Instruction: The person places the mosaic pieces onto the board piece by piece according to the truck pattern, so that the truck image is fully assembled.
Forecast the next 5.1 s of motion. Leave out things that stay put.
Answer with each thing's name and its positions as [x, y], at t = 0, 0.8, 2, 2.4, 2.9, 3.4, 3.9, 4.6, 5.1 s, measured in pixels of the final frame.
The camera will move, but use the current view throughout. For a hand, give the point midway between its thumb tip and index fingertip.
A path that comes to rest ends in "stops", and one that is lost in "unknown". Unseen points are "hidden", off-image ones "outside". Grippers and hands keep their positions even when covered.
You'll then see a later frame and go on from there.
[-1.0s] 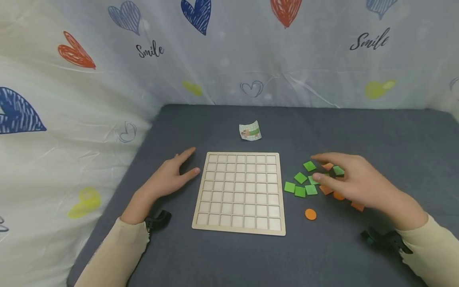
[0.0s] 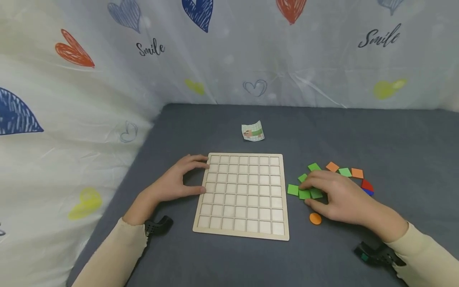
green square tile: [305, 195] [298, 194] [279, 204] stops
green square tile: [293, 190] [293, 190] [293, 190] [293, 190] [293, 190] [294, 190] [292, 186] [281, 190] [277, 191]
right hand: [301, 197] [296, 198] [276, 207] [277, 204] [288, 190] [292, 191] [291, 187] [278, 191] [275, 193]

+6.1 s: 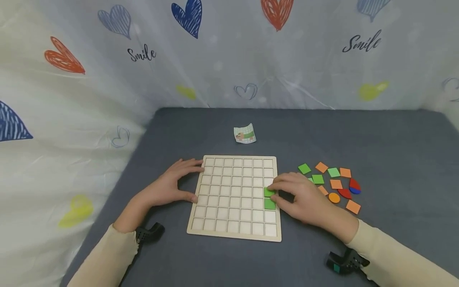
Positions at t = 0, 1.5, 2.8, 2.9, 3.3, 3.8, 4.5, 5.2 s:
light green square tile: [311, 180] [311, 180] [308, 178] [308, 179] [298, 182] [270, 188] [257, 193] [258, 192]
right hand: [268, 195] [308, 182] [307, 180] [307, 180] [296, 184] [266, 193] [255, 195] [258, 194]

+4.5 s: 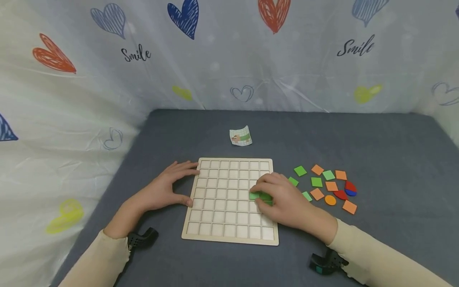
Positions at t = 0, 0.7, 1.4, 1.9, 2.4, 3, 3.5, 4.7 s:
light green square tile: [307, 196] [307, 196] [307, 196] [307, 196] [306, 197] [304, 197] [303, 195] [265, 199]
right hand: [251, 197] [255, 197] [276, 195] [301, 196] [304, 198] [301, 199] [301, 198] [263, 202]

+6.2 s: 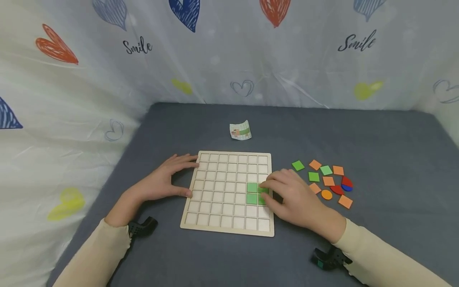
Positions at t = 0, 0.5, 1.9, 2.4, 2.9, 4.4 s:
green square tile: [289, 178] [289, 178] [278, 179] [251, 186] [240, 188] [240, 188]
right hand: [259, 194] [279, 179] [275, 182] [247, 188] [236, 190] [250, 190]

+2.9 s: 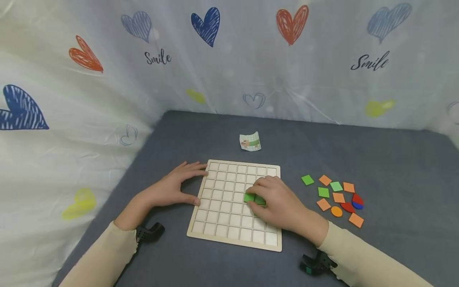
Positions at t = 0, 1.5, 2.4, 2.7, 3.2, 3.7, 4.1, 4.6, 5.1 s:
green square tile: [308, 180] [308, 180] [308, 180] [307, 179] [307, 179] [306, 180] [305, 178] [295, 183] [283, 190]
right hand: [245, 199] [259, 200] [297, 183] [300, 181] [304, 180] [303, 180] [303, 180] [292, 184] [280, 190]

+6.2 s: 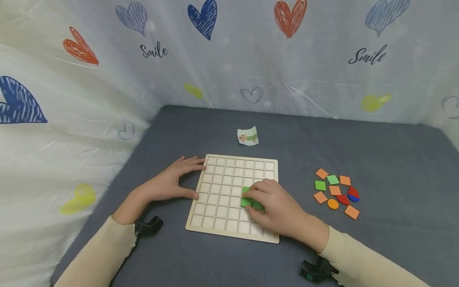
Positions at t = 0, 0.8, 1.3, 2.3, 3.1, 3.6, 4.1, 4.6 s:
right hand: [242, 204] [242, 205] [244, 205] [284, 194] [319, 187] stops

